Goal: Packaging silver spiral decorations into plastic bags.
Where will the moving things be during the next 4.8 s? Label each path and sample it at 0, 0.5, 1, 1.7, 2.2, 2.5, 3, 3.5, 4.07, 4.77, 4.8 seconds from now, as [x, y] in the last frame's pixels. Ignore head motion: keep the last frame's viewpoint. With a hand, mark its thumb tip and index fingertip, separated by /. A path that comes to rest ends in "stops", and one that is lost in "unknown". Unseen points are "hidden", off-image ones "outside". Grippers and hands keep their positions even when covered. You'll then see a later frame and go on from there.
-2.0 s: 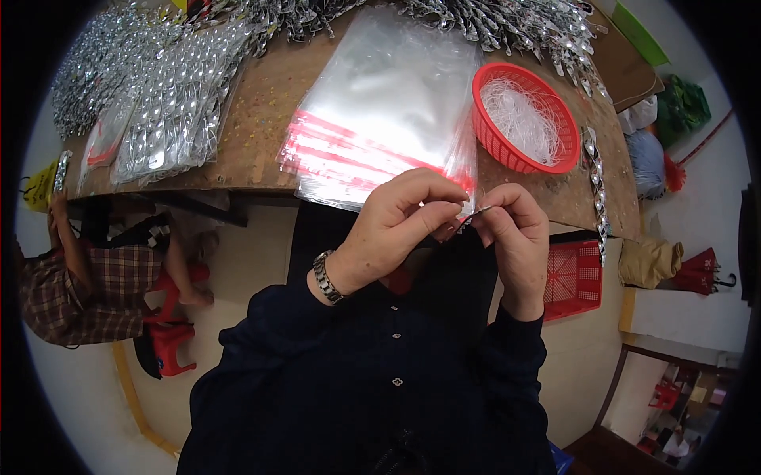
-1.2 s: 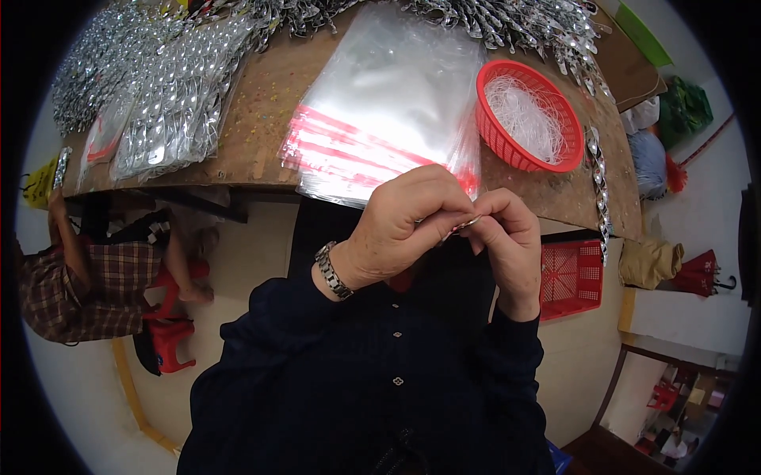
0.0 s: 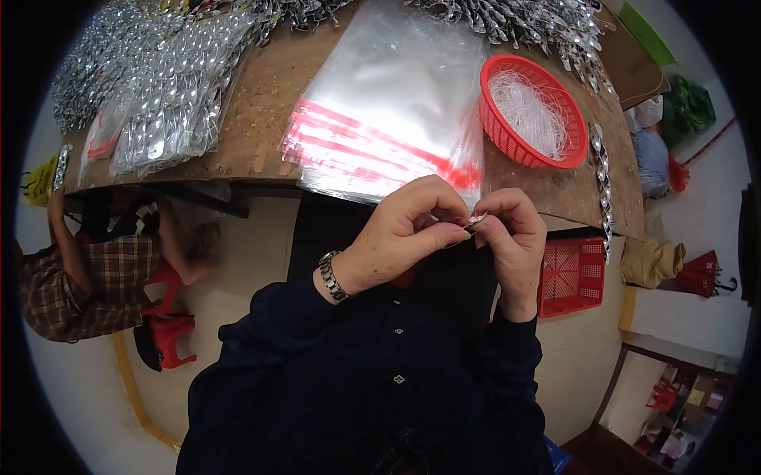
silver spiral decoration: [468, 222] [485, 230] [348, 218] [357, 218] [484, 250] [478, 252] [475, 253] [450, 238] [479, 250] [420, 154] [412, 123]
thin clear string: hidden hidden hidden hidden [494, 235] [489, 241] [490, 240] [489, 222] [498, 236] [472, 198] [471, 197]
left hand: [455, 237]/[463, 219] [465, 240]/[478, 224] [482, 247]/[496, 235] [480, 243]/[492, 229] [473, 245]/[484, 235] [472, 245]/[484, 237] [470, 239]/[481, 234] [455, 194]/[468, 193] [478, 242]/[488, 233] [553, 260]/[573, 253] [552, 253]/[572, 245]
right hand: [477, 215]/[480, 209] [484, 225]/[490, 221] [503, 236]/[515, 220] [513, 234]/[521, 221] [497, 240]/[502, 233] [492, 242]/[497, 232] [492, 243]/[494, 239] [507, 239]/[511, 234] [504, 239]/[508, 234] [567, 266]/[581, 261] [560, 258]/[576, 253]

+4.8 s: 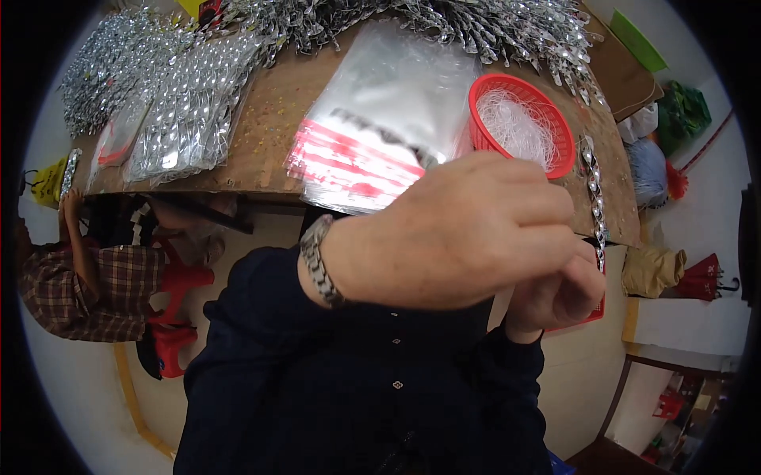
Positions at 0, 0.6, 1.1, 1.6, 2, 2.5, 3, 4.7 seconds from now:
silver spiral decoration: [398, 141] [411, 105] [393, 106] [402, 108] [394, 101] [402, 108] stops
thin clear string: [459, 208] [444, 188] [447, 229] [437, 213] [432, 180] [425, 169] [424, 173] [440, 185]
left hand: [530, 252]/[545, 243] [417, 147]/[421, 146] [382, 116]/[389, 118] [371, 114]/[379, 116] [402, 140]/[406, 146] [403, 154]/[406, 157] [412, 165]/[414, 166] unknown
right hand: [540, 258]/[555, 253] [457, 216]/[458, 201] [471, 258]/[461, 252] [473, 235]/[473, 230] [456, 195]/[456, 193] [439, 183]/[439, 168] [432, 188]/[430, 170] [438, 191]/[437, 179]

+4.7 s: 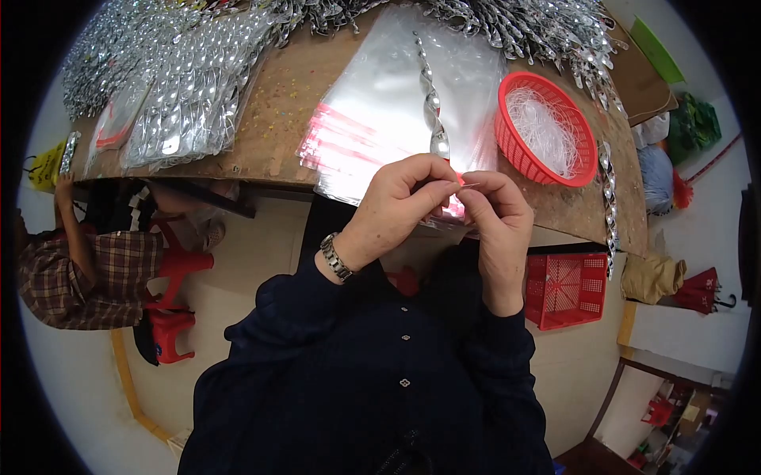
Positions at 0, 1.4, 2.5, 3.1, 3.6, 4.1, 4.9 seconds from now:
thin clear string: [466, 185] [481, 165] [491, 164] [484, 176] [491, 158] [481, 165] [471, 165]
right hand: [464, 191]/[464, 178] [486, 175]/[486, 169] [518, 167]/[507, 154] [500, 179]/[499, 181] [520, 174]/[515, 177] [483, 179]/[488, 175] [475, 180]/[478, 174]

